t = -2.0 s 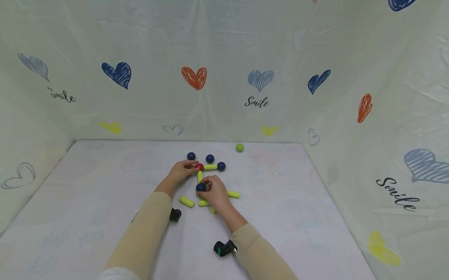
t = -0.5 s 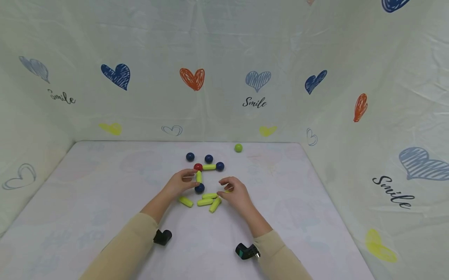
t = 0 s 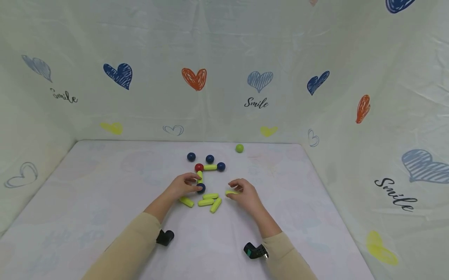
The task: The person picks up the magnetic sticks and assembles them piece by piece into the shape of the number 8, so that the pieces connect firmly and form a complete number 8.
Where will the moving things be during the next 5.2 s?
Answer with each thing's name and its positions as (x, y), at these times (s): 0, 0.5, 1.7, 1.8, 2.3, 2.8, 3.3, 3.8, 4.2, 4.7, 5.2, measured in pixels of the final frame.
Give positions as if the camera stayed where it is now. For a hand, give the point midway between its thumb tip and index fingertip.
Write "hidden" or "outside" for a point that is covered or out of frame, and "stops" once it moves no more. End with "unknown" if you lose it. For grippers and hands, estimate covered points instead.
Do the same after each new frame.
yellow-green magnetic stick: (232, 193) (232, 194) (231, 190) (230, 189) (224, 185) (218, 184) (215, 184) (213, 186) stops
right hand: (226, 192) (228, 195) (227, 193) (226, 192) (219, 188) (213, 187) (210, 187) (208, 189) (207, 189) (207, 189) (208, 183)

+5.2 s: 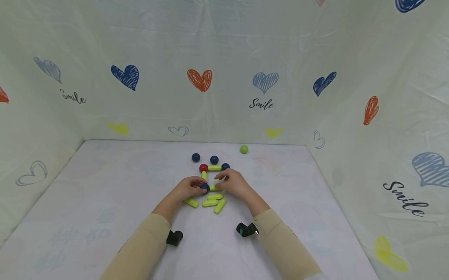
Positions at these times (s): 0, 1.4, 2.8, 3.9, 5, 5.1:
dark blue magnetic ball: (214, 159) (214, 160) (214, 157) (224, 164) (229, 177) (229, 178)
right hand: (212, 184) (211, 159) (211, 156) (220, 165) (225, 178) (226, 179)

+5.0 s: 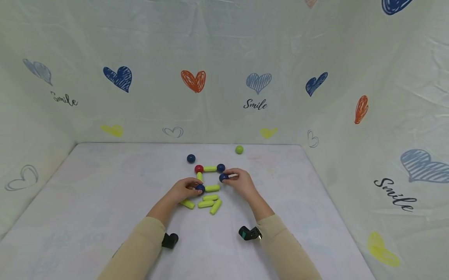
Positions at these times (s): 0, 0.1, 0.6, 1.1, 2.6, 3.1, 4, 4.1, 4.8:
dark blue magnetic ball: (224, 177) (224, 178) (225, 183) (225, 186) stops
yellow-green magnetic stick: (216, 207) (216, 207) (216, 207) (216, 207) (216, 207) (216, 207) (216, 208) (216, 208) (220, 196)
right hand: (220, 178) (221, 179) (222, 183) (221, 187) (219, 189) (212, 205) (209, 214) (209, 214) (214, 199)

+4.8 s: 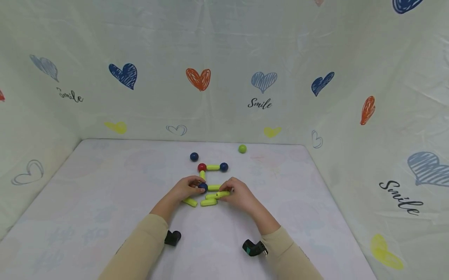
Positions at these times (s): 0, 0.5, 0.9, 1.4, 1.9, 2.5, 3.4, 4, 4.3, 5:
yellow-green magnetic stick: (222, 194) (225, 179) (226, 173) (226, 172) (225, 174) stops
right hand: (217, 197) (219, 179) (222, 172) (222, 169) (222, 171) (222, 173) (223, 174) (221, 177) (217, 183) (205, 200)

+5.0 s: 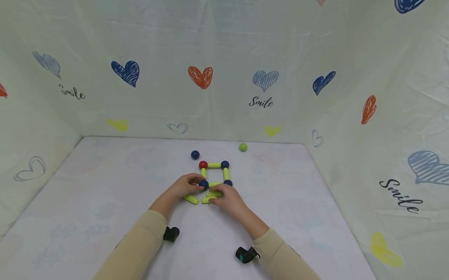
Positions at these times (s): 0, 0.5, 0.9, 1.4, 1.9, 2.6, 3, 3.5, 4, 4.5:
yellow-green magnetic stick: (215, 194) (212, 201) (209, 205) (208, 207) (211, 203) (205, 199) (204, 198) (203, 196) (206, 193) (207, 191)
yellow-green magnetic stick: (208, 200) (204, 205) (204, 211) stops
right hand: (206, 198) (204, 205) (201, 208) (200, 212) (203, 201) (201, 196) (200, 195) (200, 195) (202, 191) (218, 175)

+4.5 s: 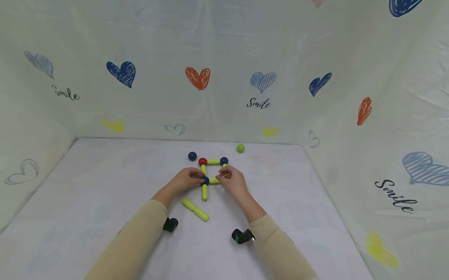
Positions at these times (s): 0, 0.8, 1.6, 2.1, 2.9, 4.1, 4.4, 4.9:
lime green magnetic ball: (241, 148) (241, 148) (240, 148) (240, 148) (240, 149) (233, 156) (228, 161) (221, 172)
right hand: (215, 176) (238, 157) (241, 149) (238, 150) (237, 150) (229, 157) (224, 162) (217, 173)

